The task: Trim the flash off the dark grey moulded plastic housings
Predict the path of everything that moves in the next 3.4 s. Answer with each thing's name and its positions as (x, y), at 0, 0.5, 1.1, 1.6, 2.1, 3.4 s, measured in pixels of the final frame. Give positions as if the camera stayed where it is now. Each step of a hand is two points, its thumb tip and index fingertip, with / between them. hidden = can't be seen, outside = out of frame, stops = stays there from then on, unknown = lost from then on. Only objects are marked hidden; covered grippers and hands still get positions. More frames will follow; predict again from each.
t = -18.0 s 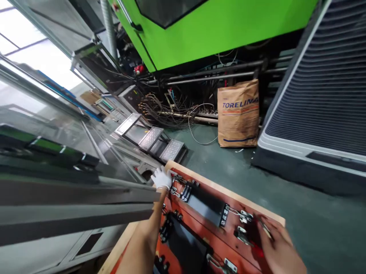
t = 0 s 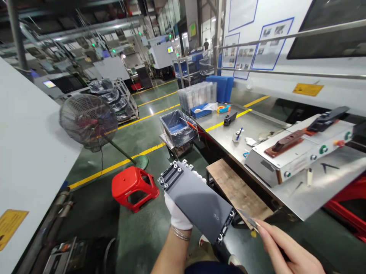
small trimming knife: (251, 221) (245, 223) hidden hidden (223, 204) (195, 141)
dark grey moulded plastic housing: (196, 201) (198, 200) (198, 197) (201, 196) (193, 196) (185, 146)
left hand: (170, 179)/(186, 169) (173, 177)/(188, 169) (172, 180)/(188, 171) (180, 178)/(194, 172) (182, 177)/(193, 179) (175, 140)/(182, 137)

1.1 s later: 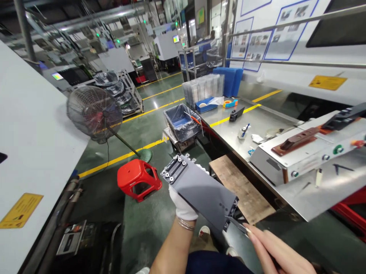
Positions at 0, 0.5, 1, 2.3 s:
small trimming knife: hidden hidden (225, 201) (199, 136)
dark grey moulded plastic housing: (200, 193) (203, 191) (195, 190) (188, 141)
left hand: (174, 174)/(191, 166) (182, 172)/(197, 167) (184, 172)/(195, 174) (178, 135)/(186, 132)

